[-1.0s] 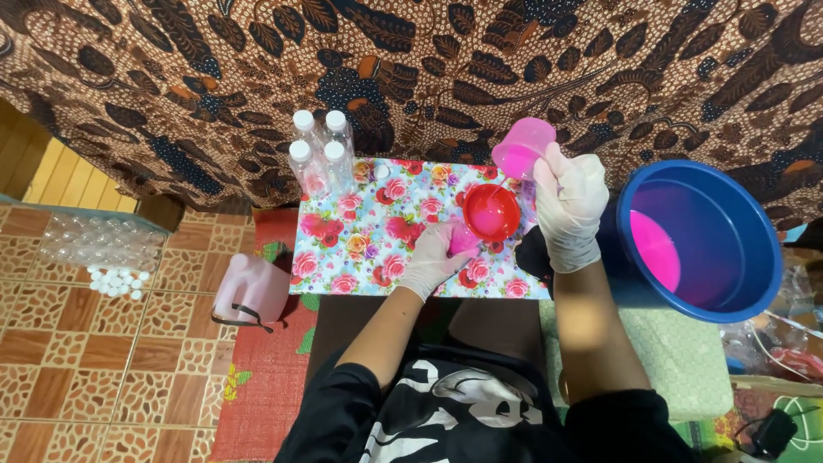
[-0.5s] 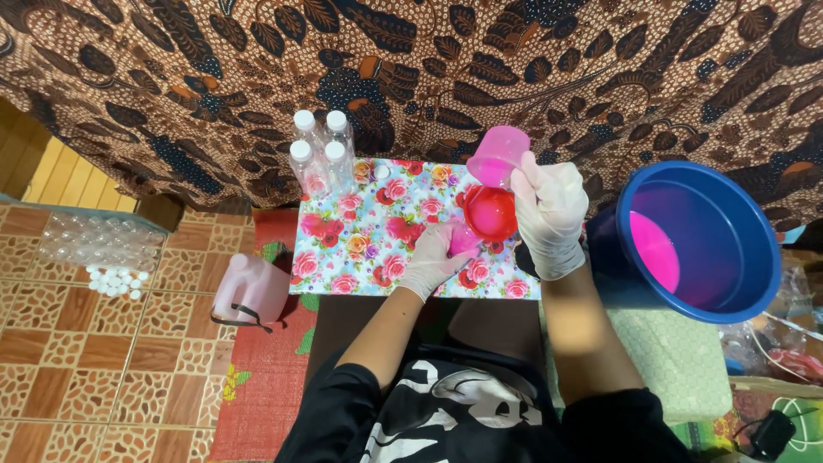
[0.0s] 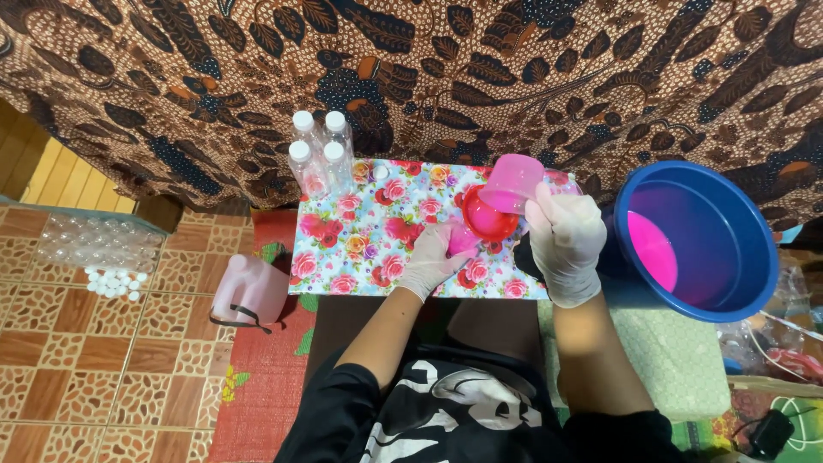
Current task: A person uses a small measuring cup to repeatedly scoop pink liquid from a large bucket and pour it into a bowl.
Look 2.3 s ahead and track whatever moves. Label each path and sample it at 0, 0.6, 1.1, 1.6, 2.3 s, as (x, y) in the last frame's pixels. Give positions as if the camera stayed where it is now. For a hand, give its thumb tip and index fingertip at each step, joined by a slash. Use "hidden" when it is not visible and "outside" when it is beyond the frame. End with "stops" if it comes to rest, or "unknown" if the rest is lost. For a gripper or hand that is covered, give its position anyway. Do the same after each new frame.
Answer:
pink translucent measuring cup: (513, 184) (542, 180) (529, 155) (506, 170) (546, 153)
right hand: (530, 202)/(539, 187) (556, 192)/(563, 184) (541, 176)/(549, 169) (536, 176)/(541, 180) (565, 176)/(563, 192)

